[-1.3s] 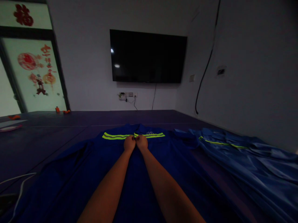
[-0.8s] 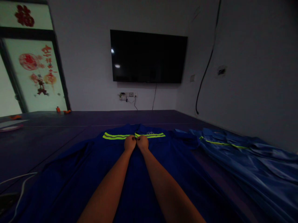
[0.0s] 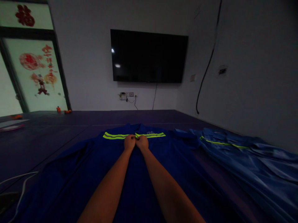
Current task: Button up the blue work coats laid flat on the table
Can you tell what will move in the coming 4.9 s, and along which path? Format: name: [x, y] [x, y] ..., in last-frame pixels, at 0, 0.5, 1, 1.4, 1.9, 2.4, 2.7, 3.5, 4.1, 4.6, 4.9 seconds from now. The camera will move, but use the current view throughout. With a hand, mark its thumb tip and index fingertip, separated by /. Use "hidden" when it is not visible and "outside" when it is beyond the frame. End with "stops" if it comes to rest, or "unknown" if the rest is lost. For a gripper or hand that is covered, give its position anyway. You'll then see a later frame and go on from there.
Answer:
dark blue work coat with neon stripes: [136, 167] [136, 167] [136, 167] [136, 167] [136, 167] [136, 167] [136, 169] [138, 177] [135, 175] stops
left hand: [133, 138]/[136, 137] [132, 138]/[134, 135] [132, 140]/[134, 136] [133, 140]/[136, 135] [134, 140]/[137, 135] [133, 139]/[136, 135] [134, 138]/[135, 138] [132, 155]/[136, 154] stops
right hand: [136, 140]/[137, 142] [137, 141]/[137, 141] [137, 141]/[138, 141] [138, 141]/[138, 141] [139, 140]/[138, 141] [139, 138]/[138, 138] [140, 136]/[140, 136] [136, 155]/[134, 153] [137, 153]/[134, 153] stops

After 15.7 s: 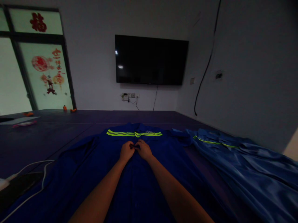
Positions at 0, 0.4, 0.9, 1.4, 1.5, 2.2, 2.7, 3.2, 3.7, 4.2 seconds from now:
left hand: [133, 149]/[135, 146] [133, 149]/[135, 146] [133, 149]/[135, 146] [133, 149]/[135, 146] [133, 149]/[135, 146] [133, 149]/[136, 145] [134, 149]/[138, 146] [135, 149]/[139, 146] [136, 149]/[139, 145] [137, 150]/[134, 155]

